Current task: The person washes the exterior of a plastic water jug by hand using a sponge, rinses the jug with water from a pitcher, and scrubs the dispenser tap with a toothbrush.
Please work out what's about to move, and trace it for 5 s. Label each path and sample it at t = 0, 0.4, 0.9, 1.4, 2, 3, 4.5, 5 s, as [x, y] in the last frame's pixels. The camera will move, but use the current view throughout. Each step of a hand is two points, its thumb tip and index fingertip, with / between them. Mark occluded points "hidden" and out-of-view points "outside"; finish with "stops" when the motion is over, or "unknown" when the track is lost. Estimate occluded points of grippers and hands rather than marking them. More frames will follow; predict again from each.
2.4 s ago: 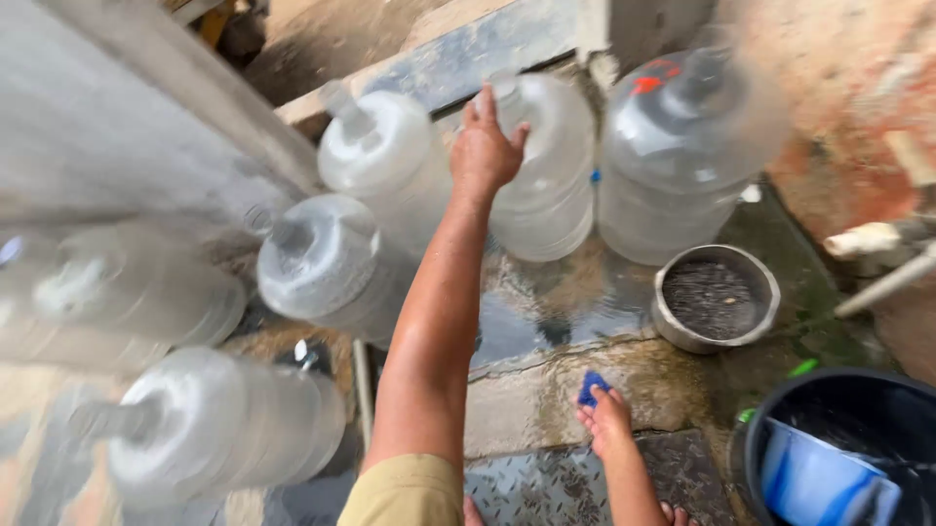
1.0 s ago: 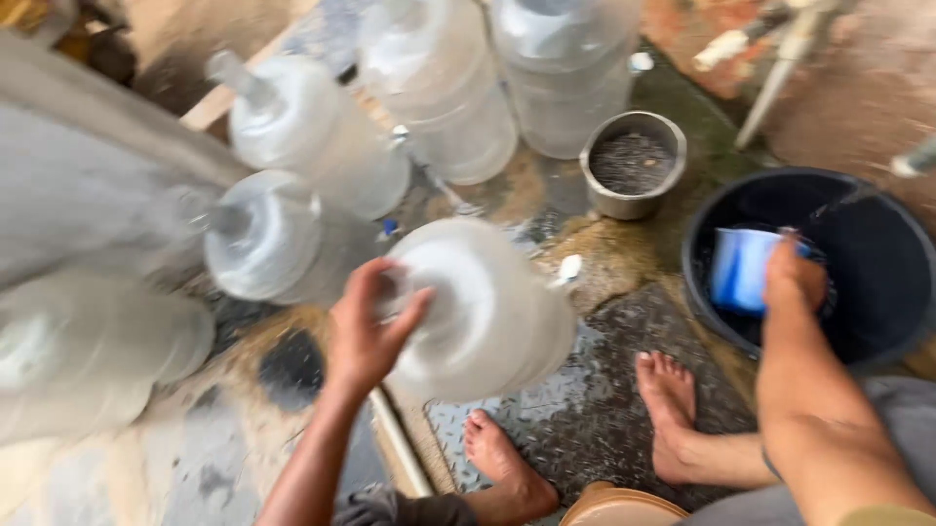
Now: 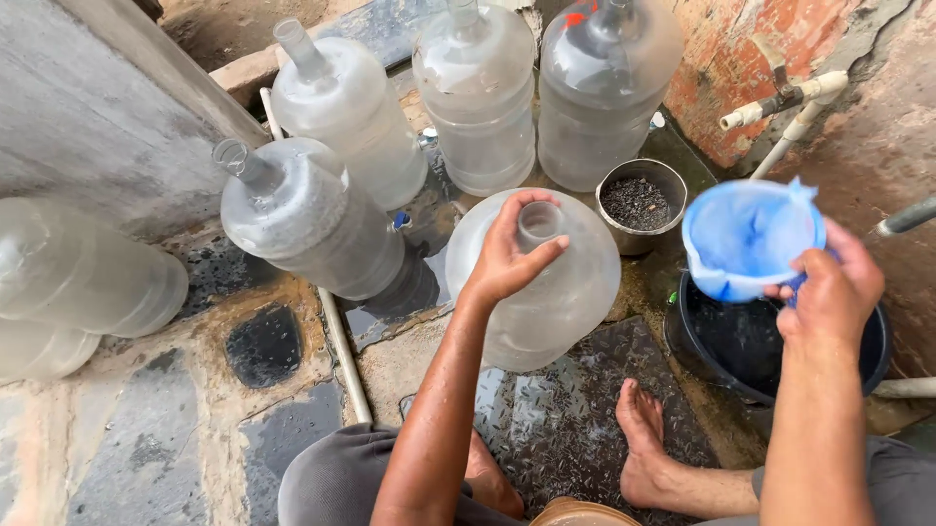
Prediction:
clear plastic water jug with tap: [534, 281] [520, 280] [511, 269] [499, 265] [498, 243] [488, 245] [473, 324] [470, 324]
small blue scrubbing sponge: [791, 294] [696, 172] [774, 239] [540, 262] hidden hidden [508, 278] [433, 344]
blue and white plastic pitcher: [752, 238] [677, 91] [713, 227] [604, 346] [630, 367] [646, 283] [725, 280] [725, 280]
left hand: [565, 244]/[550, 197] [606, 222]/[574, 178] [573, 223]/[543, 190] [541, 217]/[508, 198] [520, 206]/[487, 191] [510, 197]/[476, 182] [352, 323]/[339, 307] [338, 333]/[324, 312]
right hand: [799, 255]/[802, 217] [704, 149]/[688, 95] [746, 240]/[765, 213] [537, 253]/[538, 221] [642, 351]/[679, 356] [635, 326]/[655, 317] [536, 275]/[525, 260] [510, 302]/[500, 275]

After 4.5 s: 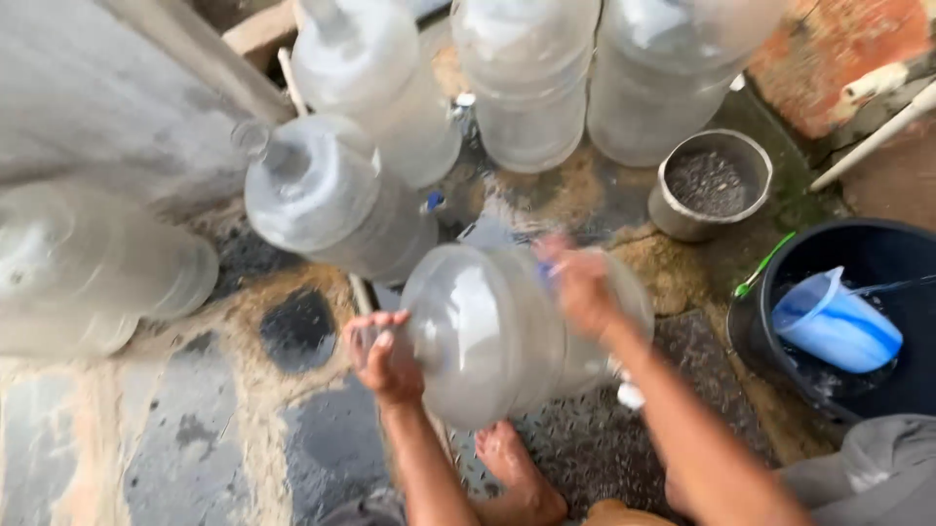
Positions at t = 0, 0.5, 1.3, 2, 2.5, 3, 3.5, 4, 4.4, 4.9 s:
clear plastic water jug with tap: [512, 333] [509, 334] [602, 277] [571, 319] [548, 308] [525, 325] [525, 328] [540, 321] [561, 320] [567, 336]
small blue scrubbing sponge: [546, 272] [467, 350] [506, 312] [542, 278] [537, 265] [496, 329] [503, 349] [627, 278] [536, 283] [540, 318]
left hand: [379, 340]/[364, 322] [365, 356]/[348, 330] [644, 231]/[605, 202] [441, 344]/[414, 322] [437, 320]/[411, 309] [406, 360]/[387, 336] [401, 357]/[403, 358] [527, 310]/[487, 287] [568, 330]/[520, 296] [588, 372]/[533, 339]
right hand: [578, 269]/[565, 251] [550, 303]/[538, 273] [644, 283]/[650, 230] [578, 266]/[566, 244] [557, 264]/[543, 225] [536, 288]/[524, 263] [518, 334]/[515, 293] [634, 265]/[646, 250] [565, 279]/[570, 259] [581, 311]/[582, 269]

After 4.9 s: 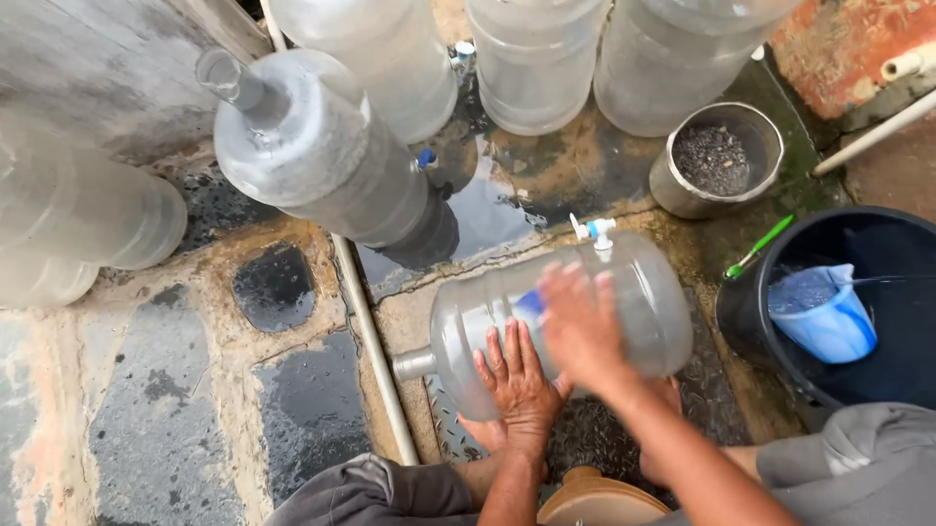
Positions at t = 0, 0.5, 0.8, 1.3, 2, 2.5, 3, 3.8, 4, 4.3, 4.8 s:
clear plastic water jug with tap: [556, 324] [540, 344] [537, 350] [533, 348] [538, 344] [538, 337] stops
small blue scrubbing sponge: [531, 304] [598, 302] [590, 271] [599, 266] [612, 256] [590, 241] [591, 249] [592, 268] [608, 237] [603, 236] [632, 238]
left hand: [573, 363]/[521, 326] [556, 325]/[524, 296] [561, 332]/[528, 302] [563, 334]/[529, 303] [571, 330]/[536, 298] [572, 326]/[538, 295] [570, 331]/[537, 299] [569, 326]/[534, 296] [575, 328]/[540, 295] [576, 330]/[541, 297] [577, 337]/[544, 303]
right hand: [573, 301]/[579, 258] [611, 312]/[620, 279] [582, 269]/[596, 264] [586, 275]/[604, 245] [612, 261]/[610, 259] [607, 250]/[602, 232] [609, 259]/[600, 245] [605, 258]/[594, 249] [613, 251]/[604, 233] [603, 241]/[605, 242] [639, 256]/[634, 249]

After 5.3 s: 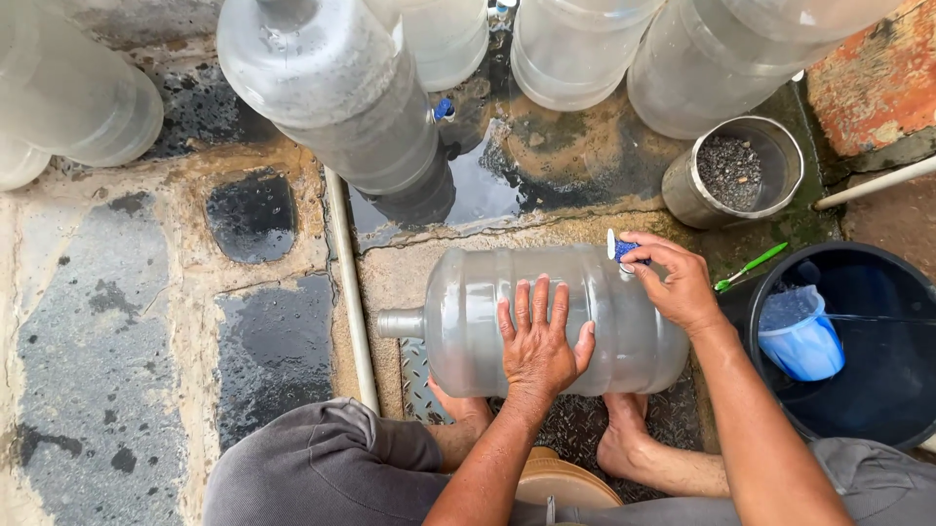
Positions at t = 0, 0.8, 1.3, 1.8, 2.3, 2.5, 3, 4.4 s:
clear plastic water jug with tap: [553, 321] [553, 318] [549, 324] [547, 313] [549, 309] [574, 310] [664, 316] [602, 254]
small blue scrubbing sponge: [629, 253] hidden hidden [674, 333] [663, 351] [657, 361] [631, 403] [882, 272]
left hand: [586, 327]/[559, 285] [584, 326]/[559, 285] [586, 328]/[561, 288] [577, 296]/[554, 264] [651, 272]/[639, 235] [668, 261]/[645, 242] [514, 274]/[519, 298] [471, 244]/[475, 262]
right hand: [632, 267]/[629, 255] [624, 244]/[632, 245] [637, 329]/[643, 293] [682, 314]/[671, 304] [693, 326]/[655, 322] [715, 325]/[682, 316] [626, 387]/[659, 303] [906, 276]/[914, 274]

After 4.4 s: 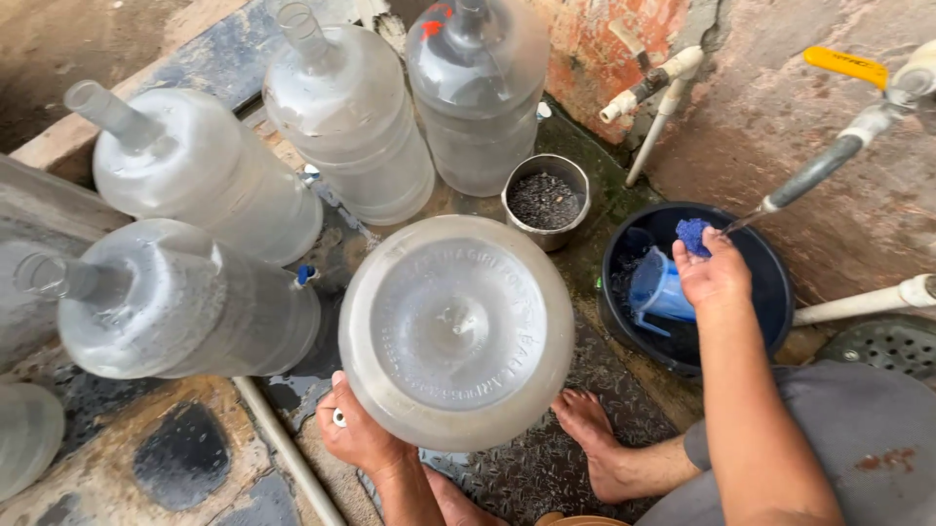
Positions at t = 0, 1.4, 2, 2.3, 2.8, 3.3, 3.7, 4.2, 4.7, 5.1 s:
clear plastic water jug with tap: [456, 333] [528, 344] [513, 337] [501, 347] [514, 347] [512, 361] [515, 356] [498, 351] [486, 352] [498, 355]
small blue scrubbing sponge: [693, 235] [435, 365] [546, 313] [569, 298] [502, 344] [496, 367] [443, 441] [530, 292] [707, 257] [673, 269]
left hand: [342, 379]/[355, 391] [416, 356]/[421, 375] [387, 356]/[394, 370] [377, 360]/[383, 375] [390, 367]/[398, 383] [389, 371]/[397, 387] [399, 366]/[403, 387] [379, 367]/[387, 379] [365, 374]/[369, 388] [363, 369]/[371, 375]
right hand: [707, 232]/[714, 227] [448, 433]/[430, 344] [557, 343]/[531, 301] [567, 330]/[549, 312] [523, 378]/[500, 324] [517, 376]/[501, 357] [485, 431]/[449, 428] [556, 316]/[540, 303] [718, 251]/[710, 248] [642, 316]/[639, 318]

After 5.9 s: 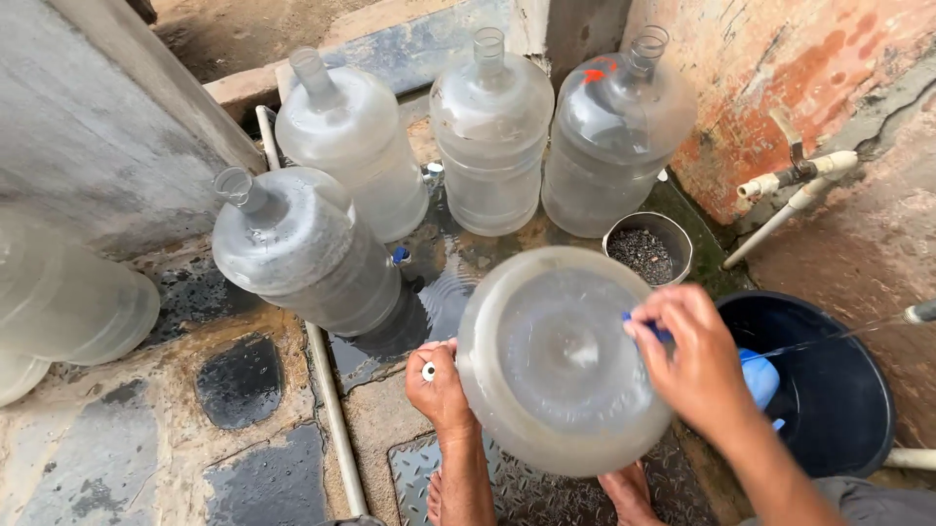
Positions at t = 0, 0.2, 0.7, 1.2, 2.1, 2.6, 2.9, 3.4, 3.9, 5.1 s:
clear plastic water jug with tap: [565, 361] [577, 359] [607, 394] [603, 375] [583, 371] [586, 376] [575, 368] [585, 361] [600, 378] [582, 380]
small blue scrubbing sponge: [643, 326] [666, 314] [610, 276] [641, 389] hidden hidden [491, 411] [493, 341] [501, 368] [592, 288]
left hand: [445, 344]/[446, 355] [456, 345]/[458, 359] [499, 348]/[497, 366] [471, 345]/[475, 361] [450, 358]/[455, 366] [456, 361]/[464, 370] [448, 355]/[453, 367] [454, 347]/[460, 357] [469, 347]/[471, 361] [451, 356]/[457, 365]
right hand: [630, 327]/[636, 313] [650, 313]/[651, 289] [593, 297]/[590, 275] [631, 444]/[640, 353] [484, 448]/[467, 348] [529, 397]/[520, 310] [530, 439]/[509, 363] [529, 365]/[513, 344] [544, 380]/[525, 364] [599, 307]/[585, 288]

